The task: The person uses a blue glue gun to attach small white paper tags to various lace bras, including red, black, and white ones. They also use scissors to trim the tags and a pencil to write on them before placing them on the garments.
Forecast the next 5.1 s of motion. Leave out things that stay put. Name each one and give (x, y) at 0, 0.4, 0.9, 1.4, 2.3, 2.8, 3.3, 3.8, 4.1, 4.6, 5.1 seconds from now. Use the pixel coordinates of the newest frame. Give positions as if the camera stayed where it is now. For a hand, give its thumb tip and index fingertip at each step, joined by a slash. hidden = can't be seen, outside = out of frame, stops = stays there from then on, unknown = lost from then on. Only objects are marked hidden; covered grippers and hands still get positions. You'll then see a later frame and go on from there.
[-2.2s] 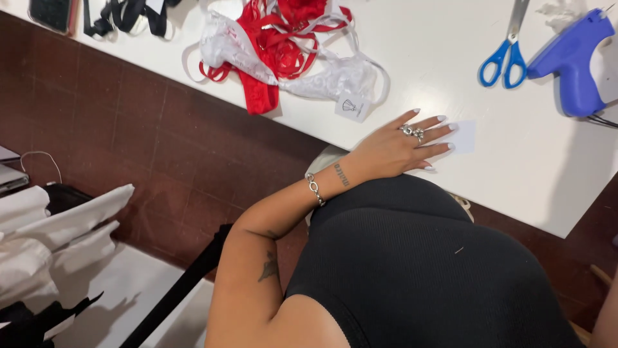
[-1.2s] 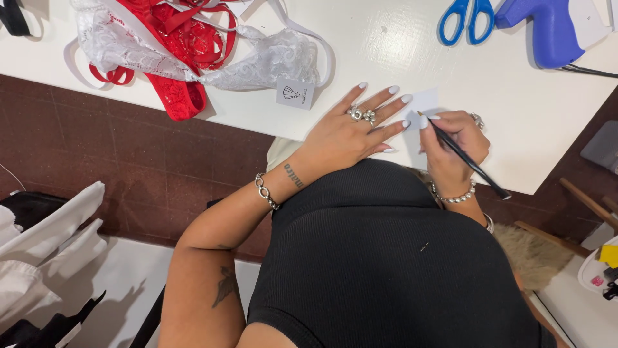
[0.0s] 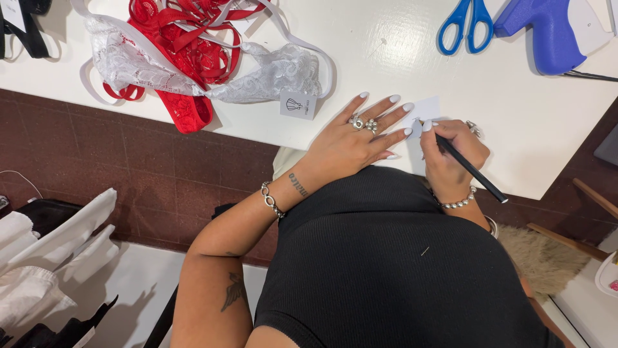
black pencil: (465, 163) (467, 163) (467, 163) (470, 163) (465, 88) stops
white lace bra: (206, 82) (206, 82) (206, 82) (206, 82) (206, 82) (199, 85) (148, 104) (89, 81) (70, 61) outside outside
left hand: (396, 155)/(410, 131) (397, 155)/(411, 131) (397, 154)/(411, 131) (396, 154)/(411, 130) (306, 161)/(304, 160) (151, 77)/(162, 53) (136, 96)/(137, 101) (8, 94)/(0, 69) outside outside unknown
right hand: (433, 119)/(435, 133) (436, 116)/(436, 131) (438, 117)/(438, 132) (443, 118)/(443, 130) (387, 135)/(394, 119) (239, 115)/(221, 92) (160, 91)/(171, 90) (170, 125)/(180, 105) (188, 45)/outside unknown

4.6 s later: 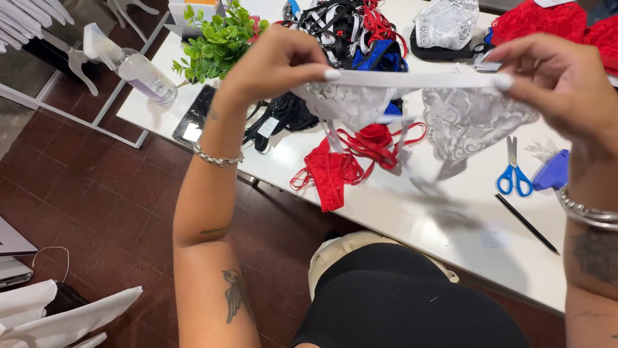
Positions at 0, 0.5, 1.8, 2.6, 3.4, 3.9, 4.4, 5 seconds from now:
white lace bra: (415, 102) (439, 88) (454, 127) (490, 136) (452, 108) (395, 184) (398, 182) (391, 182)
left hand: (331, 73)/(321, 78) (336, 64)/(294, 64) (497, 88)/(515, 88) (395, 134)/(404, 125) (327, 81)/(353, 72) (321, 190)/(331, 187) (373, 153)/(363, 125) (338, 139)/(347, 129)
right hand: (491, 87)/(496, 57) (596, 96)/(600, 101) (490, 105)/(493, 88) (582, 102)/(573, 85) (584, 111)/(579, 93) (471, 208)/(463, 201) (419, 190)/(419, 179) (512, 178)/(526, 173)

